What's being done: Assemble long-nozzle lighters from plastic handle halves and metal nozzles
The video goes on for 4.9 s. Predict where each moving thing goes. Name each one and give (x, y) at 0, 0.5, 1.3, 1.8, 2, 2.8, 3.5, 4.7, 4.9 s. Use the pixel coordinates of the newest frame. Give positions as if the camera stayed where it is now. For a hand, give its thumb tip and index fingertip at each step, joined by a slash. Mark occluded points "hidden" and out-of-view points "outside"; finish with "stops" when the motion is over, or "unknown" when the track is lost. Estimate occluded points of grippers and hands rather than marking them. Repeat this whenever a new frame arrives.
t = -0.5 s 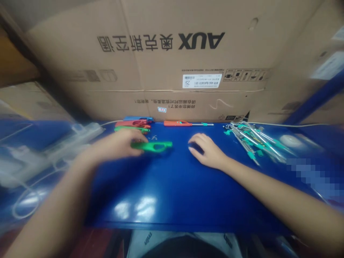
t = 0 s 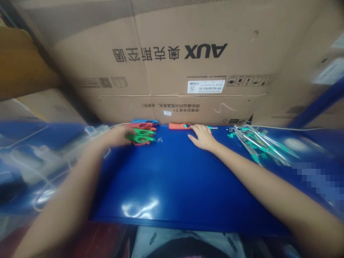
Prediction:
orange plastic handle half: (180, 126) (183, 153) (193, 165) (193, 166) (195, 166) (197, 168) (198, 170) (189, 145) (181, 142)
orange plastic handle half: (180, 128) (183, 156) (193, 168) (194, 168) (195, 169) (197, 171) (198, 172) (194, 172) (194, 172)
metal nozzle with tube: (211, 128) (231, 158) (235, 156) (226, 156) (227, 158) (233, 167) hidden (208, 155) (207, 159)
left hand: (139, 142)/(142, 140) (154, 150)/(158, 141) (191, 170)/(193, 164) (192, 172)/(193, 167) (192, 172)/(193, 168) (193, 174)/(194, 169) (196, 175)/(198, 169) (187, 154)/(187, 151) (183, 154)/(181, 150)
right hand: (189, 135)/(189, 129) (195, 157)/(196, 155) (196, 176)/(200, 164) (198, 174)/(202, 169) (198, 176)/(202, 166) (198, 177)/(203, 170) (201, 176)/(205, 172) (204, 160)/(208, 164) (205, 161)/(209, 166)

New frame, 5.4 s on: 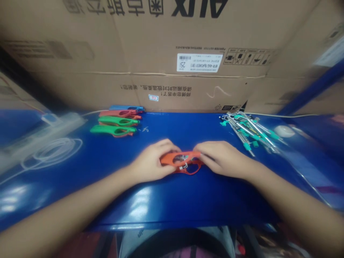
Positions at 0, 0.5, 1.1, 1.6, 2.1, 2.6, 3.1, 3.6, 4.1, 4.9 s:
orange plastic handle half: (178, 158) (165, 141) (173, 143) (178, 147) (179, 160) (174, 166) (152, 149) (126, 106) stops
orange plastic handle half: (184, 168) (184, 168) (184, 168) (183, 167) (182, 166) (174, 169) (152, 154) (126, 109) stops
metal nozzle with tube: (205, 146) (213, 139) (194, 157) (194, 153) (201, 153) (245, 113) hidden hidden hidden hidden
left hand: (175, 164)/(181, 154) (165, 146)/(158, 148) (189, 161)/(188, 157) (186, 171)/(183, 148) (173, 171)/(179, 152) (161, 169)/(169, 165) (135, 152)/(146, 150) (121, 109)/(122, 106) unknown
right hand: (198, 155)/(198, 160) (208, 140)/(209, 147) (188, 158)/(193, 159) (191, 156)/(189, 157) (191, 158)/(197, 158) (239, 115)/(244, 119) (213, 127)/(212, 122) (204, 139)/(200, 136) (203, 139)/(200, 136) (200, 145)/(213, 149)

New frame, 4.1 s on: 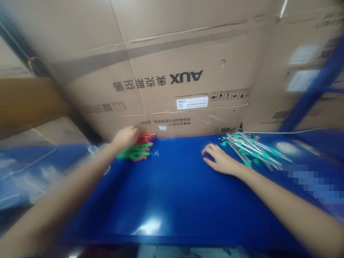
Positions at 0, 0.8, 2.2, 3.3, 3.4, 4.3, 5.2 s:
green plastic handle half: (133, 154) (133, 154) (137, 150) (180, 167) (180, 166) stops
green plastic handle half: (133, 156) (133, 156) (138, 151) (181, 171) (181, 171) (186, 186) (185, 178)
right hand: (205, 159)/(203, 157) (203, 164)/(214, 168) (203, 165)/(214, 169) (197, 178)/(200, 175) (196, 174)/(199, 173) (198, 179)/(199, 173) (194, 171)/(195, 169)

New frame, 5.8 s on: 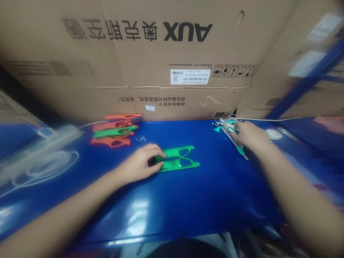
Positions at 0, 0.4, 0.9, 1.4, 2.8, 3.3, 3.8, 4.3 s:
green plastic handle half: (176, 165) (174, 165) (168, 164) (170, 166) (176, 165) (180, 166) (170, 166) (170, 166)
metal nozzle with tube: (234, 125) (232, 125) (196, 143) (189, 162) (185, 174) (190, 169) (193, 160) (193, 162)
left hand: (163, 163)/(166, 159) (160, 162)/(163, 159) (152, 163)/(156, 160) (172, 171)/(177, 158) (178, 178)/(180, 174) (176, 176)/(179, 166) (168, 163)/(174, 159) (164, 163)/(170, 161)
right hand: (232, 133)/(235, 131) (232, 131)/(234, 130) (198, 146)/(200, 148) (190, 165)/(188, 165) (185, 177)/(187, 178) (183, 170)/(196, 176) (189, 163)/(198, 167) (187, 166)/(189, 167)

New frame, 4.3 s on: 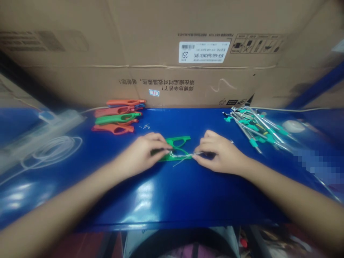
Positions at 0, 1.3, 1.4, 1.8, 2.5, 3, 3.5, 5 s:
metal nozzle with tube: (200, 153) (197, 154) (197, 154) (197, 157) (210, 155) stops
left hand: (169, 153)/(175, 150) (170, 155)/(176, 153) (170, 154)/(176, 152) (171, 155)/(176, 155) (174, 157)/(177, 156) (175, 158)/(177, 157) (175, 157)/(178, 155) (178, 157)/(179, 155)
right hand: (194, 157)/(196, 158) (203, 156)/(193, 155) (204, 158)/(195, 157) (197, 164)/(198, 162) (192, 165)/(191, 163) (191, 162)/(191, 161) (192, 158)/(196, 161) (196, 154)/(191, 158)

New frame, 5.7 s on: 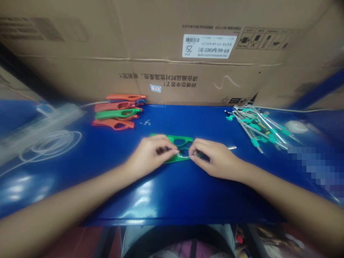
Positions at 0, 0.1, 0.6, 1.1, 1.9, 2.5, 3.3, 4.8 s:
metal nozzle with tube: (211, 151) (211, 151) (211, 151) (211, 151) (212, 151) (212, 152) (212, 152) (219, 149)
left hand: (178, 153)/(178, 152) (178, 153)/(178, 152) (176, 156)/(179, 156) (177, 157)/(180, 158) (175, 159)/(179, 155) (175, 157)/(175, 158) (175, 156)/(177, 158) (180, 164)/(186, 153)

